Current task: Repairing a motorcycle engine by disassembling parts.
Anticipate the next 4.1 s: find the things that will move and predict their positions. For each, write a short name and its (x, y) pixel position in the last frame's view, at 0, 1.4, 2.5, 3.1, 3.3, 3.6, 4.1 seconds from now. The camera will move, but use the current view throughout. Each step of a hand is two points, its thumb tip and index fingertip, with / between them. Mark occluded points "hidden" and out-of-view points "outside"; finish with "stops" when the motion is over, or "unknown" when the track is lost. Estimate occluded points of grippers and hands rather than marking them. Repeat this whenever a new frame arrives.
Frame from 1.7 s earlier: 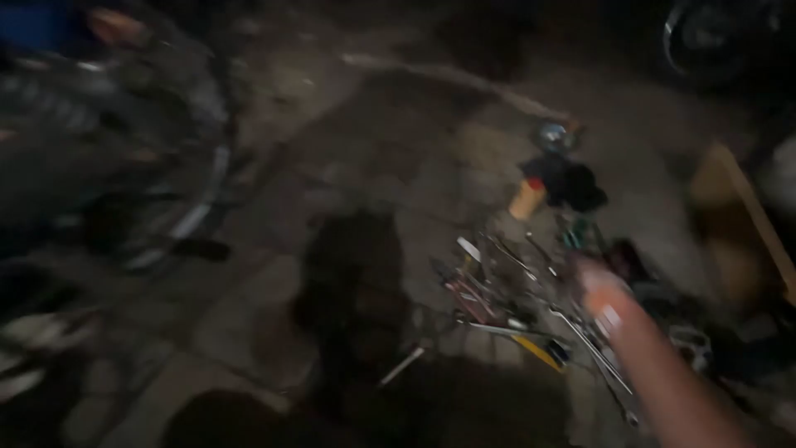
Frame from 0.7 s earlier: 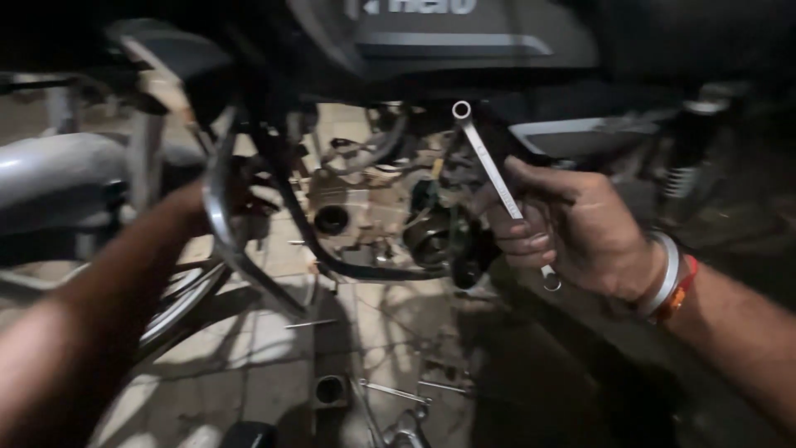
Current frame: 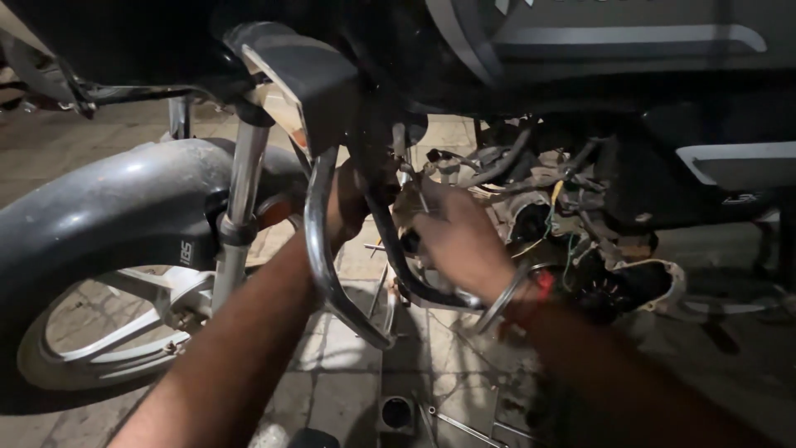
silver double-ended ring spanner: (424, 205) (417, 230) (385, 177) (386, 181) (387, 182) hidden hidden
left hand: (381, 166)/(387, 168) (366, 159)/(373, 166) (368, 155)/(376, 165) (374, 159)/(380, 164) (368, 166)/(376, 174) (366, 169)/(378, 179) (374, 178)/(376, 179)
right hand: (416, 220)/(400, 204) (395, 195)/(380, 198) (393, 217)/(405, 212) (397, 237)/(401, 240) (408, 245)/(412, 245) (413, 239)/(423, 214) (395, 215)/(409, 211)

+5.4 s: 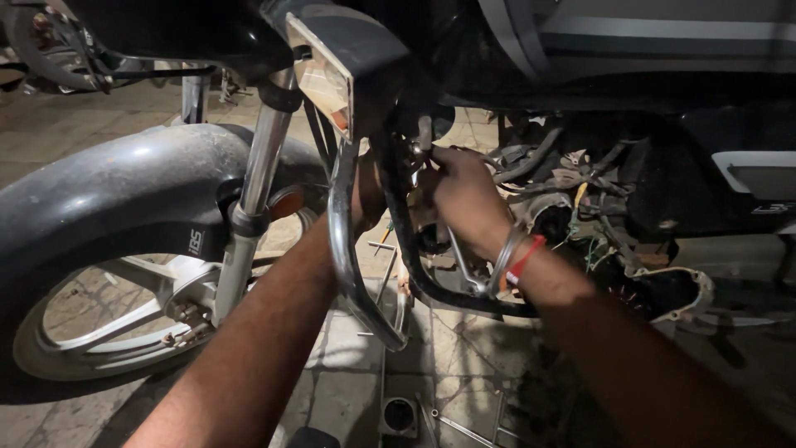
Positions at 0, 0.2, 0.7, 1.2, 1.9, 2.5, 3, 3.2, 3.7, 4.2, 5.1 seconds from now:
silver double-ended ring spanner: (450, 236) (445, 224) (447, 217) (429, 215) (455, 220) (450, 215) (425, 171) (426, 166) (435, 225) (419, 174) (422, 221)
left hand: (403, 161)/(408, 168) (402, 163)/(408, 167) (389, 152)/(399, 168) (387, 153)/(401, 173) (392, 156)/(401, 177) (396, 155)/(404, 173) (397, 158)/(403, 173) (386, 153)/(399, 176) (392, 158)/(403, 173) (384, 152)/(404, 169) (395, 157)/(400, 162)
right hand: (425, 172)/(411, 167) (438, 159)/(413, 174) (434, 155)/(417, 157) (431, 189)/(410, 156) (427, 164)/(416, 168) (434, 157)/(415, 163) (414, 205)/(424, 168) (426, 195)/(433, 156) (418, 169)/(421, 168) (415, 199)/(415, 173) (414, 189)/(403, 168)

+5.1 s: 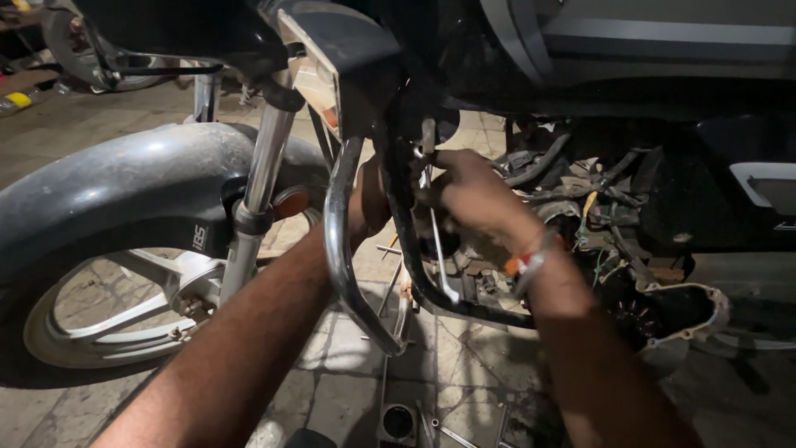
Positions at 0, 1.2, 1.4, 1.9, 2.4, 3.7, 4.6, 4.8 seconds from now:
silver double-ended ring spanner: (434, 228) (441, 224) (440, 214) (440, 215) (441, 214) (439, 215) (436, 217) (442, 214)
left hand: (409, 161)/(415, 166) (413, 148)/(422, 168) (401, 139)/(420, 156) (395, 141)/(421, 155) (402, 142)/(420, 156) (399, 140)/(421, 156) (401, 146)/(420, 163) (417, 149)/(419, 164)
right hand: (427, 194)/(416, 173) (430, 153)/(428, 151) (432, 150)/(430, 153) (438, 154)/(437, 152) (434, 156)/(432, 156) (431, 147)/(431, 151) (438, 146)/(440, 153) (430, 146)/(434, 150)

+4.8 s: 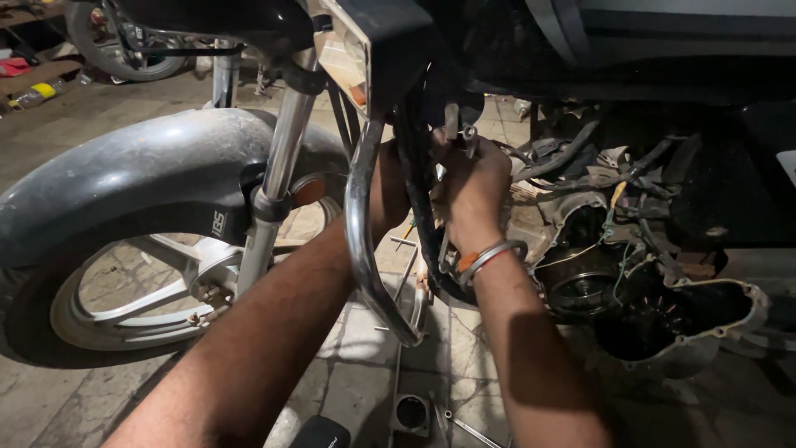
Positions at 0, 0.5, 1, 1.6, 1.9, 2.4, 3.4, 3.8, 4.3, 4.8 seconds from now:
silver double-ended ring spanner: (451, 209) (448, 207) (449, 207) (451, 209) (446, 209) (443, 214) (459, 175) (465, 170) (464, 232) (478, 199)
small dark metal mounting bracket: hidden hidden hidden hidden hidden hidden hidden hidden (471, 164) (456, 176)
left hand: (425, 142)/(427, 158) (406, 128)/(429, 146) (419, 135)/(428, 156) (415, 144)/(425, 162) (412, 142)/(424, 157) (409, 142)/(427, 154) (410, 156)/(412, 170) (402, 150)/(415, 158) (407, 145)/(418, 151) (412, 152)/(421, 162)
right hand: (439, 138)/(442, 143) (436, 137)/(439, 148) (442, 141)/(441, 145) (438, 140)/(441, 147) (440, 144)/(441, 152) (447, 146)/(448, 147) (455, 158)/(453, 156) (450, 169)/(462, 152) (465, 174)/(470, 170) (460, 184)/(459, 196)

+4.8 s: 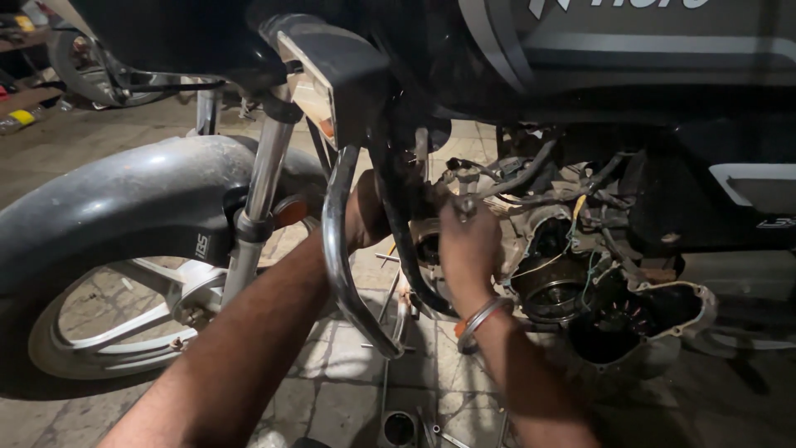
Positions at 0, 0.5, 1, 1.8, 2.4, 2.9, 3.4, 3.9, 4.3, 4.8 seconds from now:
silver double-ended ring spanner: (465, 212) (467, 208) (468, 195) (482, 195) (481, 190) (480, 187) (476, 192) (477, 201) (451, 195) (431, 175)
small dark metal mounting bracket: (444, 190) (457, 167) (455, 158) (464, 166) (464, 165) (461, 162) (453, 166) (456, 173) hidden hidden
left hand: (402, 168)/(411, 178) (405, 176)/(416, 181) (332, 296)/(330, 309) (421, 219)/(404, 201) (420, 188)/(404, 182) (414, 184)/(406, 171) (425, 162)/(407, 176) (434, 211)/(428, 225) (478, 262)/(462, 240) (432, 343)/(425, 315)
right hand: (448, 198)/(448, 209) (456, 180)/(454, 178) (451, 174)/(461, 174) (467, 175)/(472, 172) (466, 175)/(472, 171) (465, 172)/(467, 171) (456, 176)/(459, 176) (456, 185)/(459, 177) (444, 171)/(456, 168) (350, 113)/(379, 118)

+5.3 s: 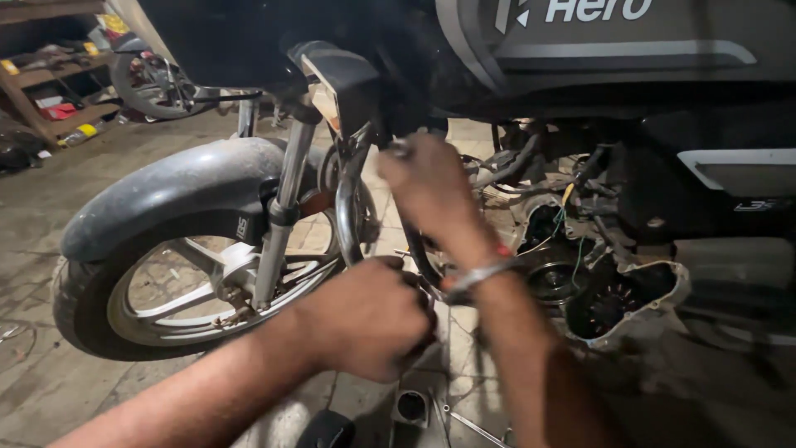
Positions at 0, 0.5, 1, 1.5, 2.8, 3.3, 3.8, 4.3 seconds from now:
silver double-ended ring spanner: (399, 151) (471, 235) (447, 315) (427, 381) (425, 382) (420, 381) stops
small dark metal mounting bracket: hidden (448, 194) (468, 187) (450, 159) (442, 164) stops
left hand: (402, 348)/(394, 334) (477, 252)/(471, 265) (431, 371)/(413, 363) (397, 378)/(392, 370) (380, 373)/(388, 364) (383, 377)/(391, 363) (378, 372)/(392, 359) (377, 372)/(388, 361)
right hand: (387, 160)/(403, 176) (459, 201)/(441, 197) (478, 190)/(469, 184) (457, 169)/(456, 153) (437, 158)/(440, 158) (446, 162)/(441, 158) (440, 159)/(438, 161) (445, 154)/(436, 152)

